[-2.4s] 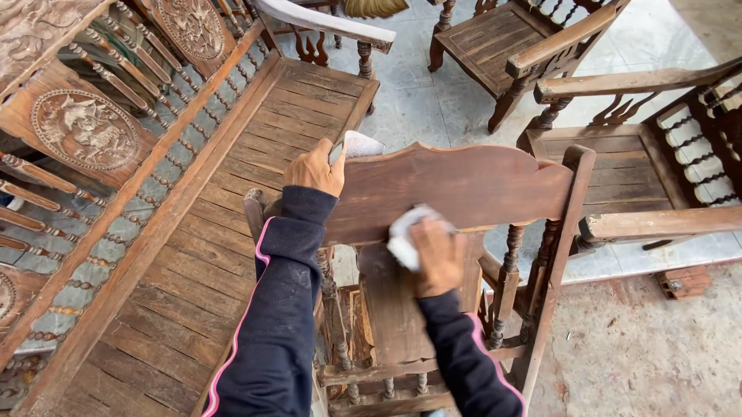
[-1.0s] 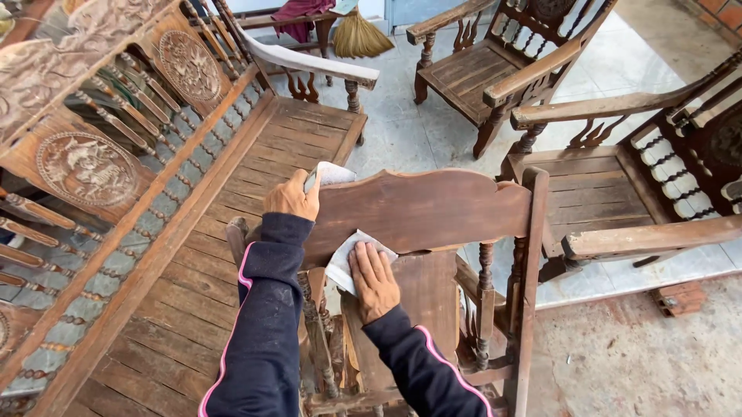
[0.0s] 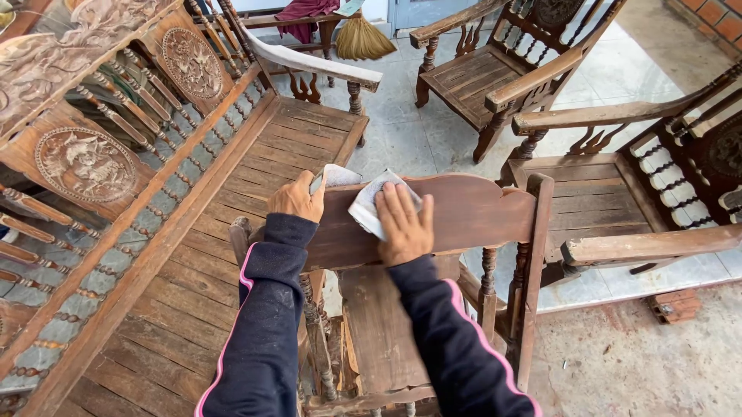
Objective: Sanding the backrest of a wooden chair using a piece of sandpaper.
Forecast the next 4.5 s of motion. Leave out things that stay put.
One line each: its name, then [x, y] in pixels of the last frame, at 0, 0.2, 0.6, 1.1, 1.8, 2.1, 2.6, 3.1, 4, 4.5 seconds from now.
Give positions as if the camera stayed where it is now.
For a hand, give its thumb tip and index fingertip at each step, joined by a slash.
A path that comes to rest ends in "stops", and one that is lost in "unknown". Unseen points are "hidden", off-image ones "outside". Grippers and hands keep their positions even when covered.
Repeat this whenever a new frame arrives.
folded grey-white sandpaper sheet: [383, 204] [488, 189] [376, 207] [387, 205] [489, 219] [378, 216] [400, 208] [426, 197] [419, 196] [402, 195]
right hand: [406, 223]/[399, 188] [486, 212]/[492, 180] [391, 220]/[380, 195] [402, 218]/[391, 193] [487, 229]/[476, 207] [407, 225]/[376, 208] [425, 208]/[392, 203] [445, 198]/[415, 192] [440, 209]/[414, 187] [411, 217]/[401, 188]

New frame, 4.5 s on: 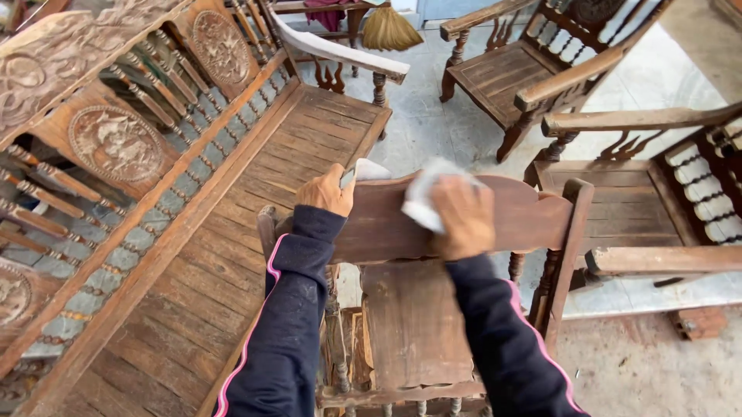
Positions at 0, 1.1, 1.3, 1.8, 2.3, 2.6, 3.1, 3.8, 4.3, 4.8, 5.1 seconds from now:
folded grey-white sandpaper sheet: [437, 196] [503, 212] [414, 224] [443, 235] [458, 246] [535, 252] [535, 248] [481, 245] [542, 229] [525, 220] [551, 214]
right hand: [445, 218]/[437, 188] [487, 236]/[487, 207] [427, 247]/[431, 213] [442, 258]/[447, 229] [462, 265]/[470, 239] [510, 266]/[524, 242] [503, 264]/[512, 240] [482, 258]/[486, 235] [514, 245]/[528, 220] [505, 235]/[526, 211] [525, 231]/[534, 205]

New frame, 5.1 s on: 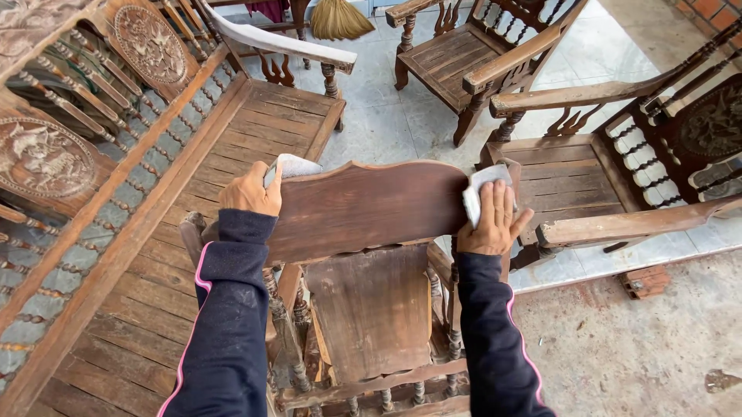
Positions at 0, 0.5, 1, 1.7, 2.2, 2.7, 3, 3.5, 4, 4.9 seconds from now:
folded grey-white sandpaper sheet: [487, 193] [453, 200] [434, 231] [485, 227] [480, 217] [468, 220] [420, 237] [429, 238] [464, 232] [329, 204]
right hand: [465, 213]/[471, 186] [443, 217]/[451, 192] [444, 247]/[448, 219] [463, 245]/[473, 217] [458, 229]/[472, 210] [444, 236]/[453, 211] [432, 255]/[433, 228] [432, 257]/[433, 231] [452, 250]/[459, 224] [354, 221]/[347, 189]

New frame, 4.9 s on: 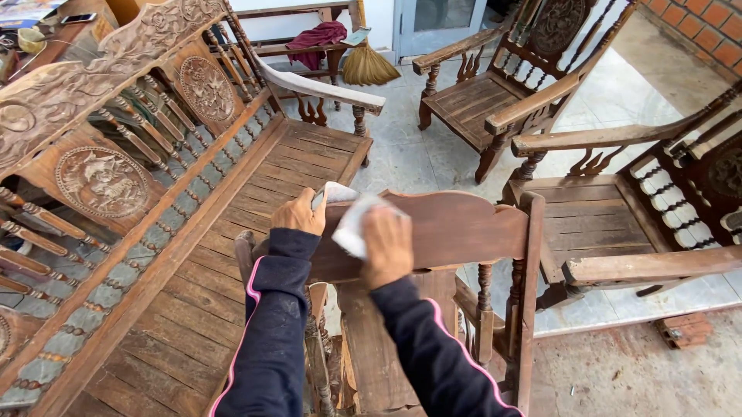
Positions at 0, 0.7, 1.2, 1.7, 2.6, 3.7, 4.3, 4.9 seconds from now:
folded grey-white sandpaper sheet: [366, 225] [378, 231] [369, 238] [567, 268] [572, 264] [577, 264] [488, 192] [483, 195]
folded white sandpaper sheet: [336, 192] [338, 193] [336, 194] [328, 218] [474, 230] [482, 222] [376, 272] [401, 238]
left hand: [324, 199]/[311, 203] [325, 199]/[311, 204] [322, 199]/[309, 204] [324, 227]/[318, 202] [463, 252]/[469, 223] [468, 243]/[474, 215] [403, 286]/[387, 257] [420, 255]/[406, 226]
right hand: [388, 242]/[384, 211] [396, 240]/[379, 218] [394, 247]/[373, 224] [582, 276]/[574, 272] [569, 270]/[550, 271] [572, 269]/[552, 274] [499, 201]/[493, 178] [498, 209]/[491, 183]

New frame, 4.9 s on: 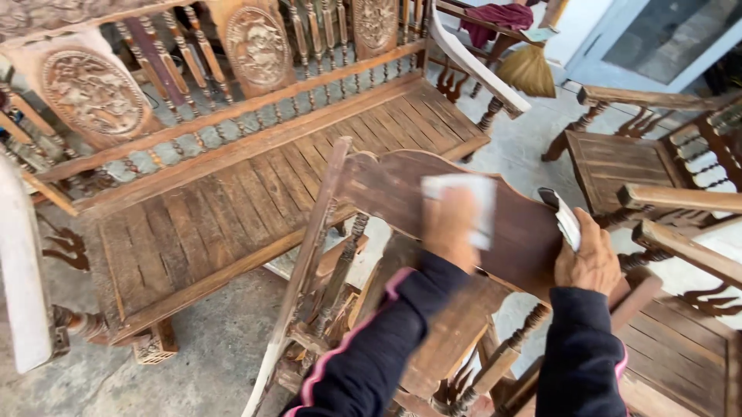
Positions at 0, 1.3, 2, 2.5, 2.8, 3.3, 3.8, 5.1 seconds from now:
folded white sandpaper sheet: [460, 208] [408, 175] [381, 205] [359, 210] [435, 244] [395, 221] [407, 234] [428, 210]
left hand: [467, 235]/[472, 200] [418, 198]/[423, 166] [401, 229]/[394, 199] [389, 231]/[378, 202] [427, 260]/[434, 236] [402, 240]/[402, 216] [408, 247]/[411, 223] [429, 230]/[432, 199]
right hand: [569, 238]/[578, 210] [555, 229]/[566, 218] [554, 224]/[563, 216] [557, 228]/[563, 219] [555, 228]/[562, 225] stops

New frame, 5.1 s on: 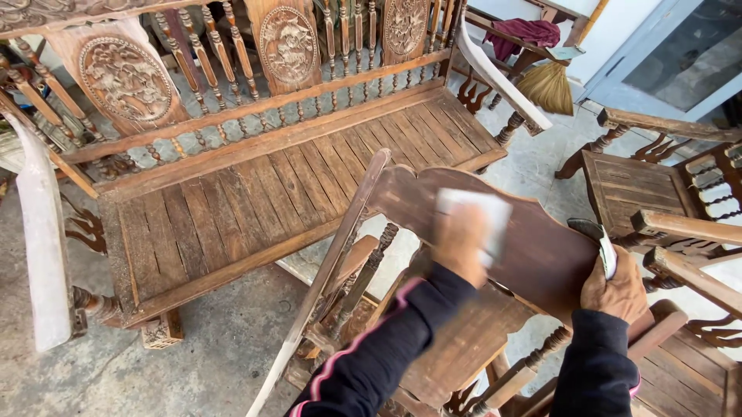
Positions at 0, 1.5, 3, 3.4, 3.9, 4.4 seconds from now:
folded grey-white sandpaper sheet: [599, 243] [478, 221] [541, 224] [539, 215] [560, 231] [467, 188]
folded white sandpaper sheet: [473, 225] [409, 127] [402, 125] stops
left hand: [471, 245]/[479, 215] [397, 120]/[394, 126] [390, 118]/[387, 126] [391, 117]/[384, 130] [393, 116]/[387, 124] [392, 116]/[387, 123]
right hand: [601, 251]/[608, 253] [481, 244]/[479, 211] [546, 235]/[533, 202] [550, 232]/[532, 198] [554, 248]/[556, 216] [481, 211]/[482, 178]

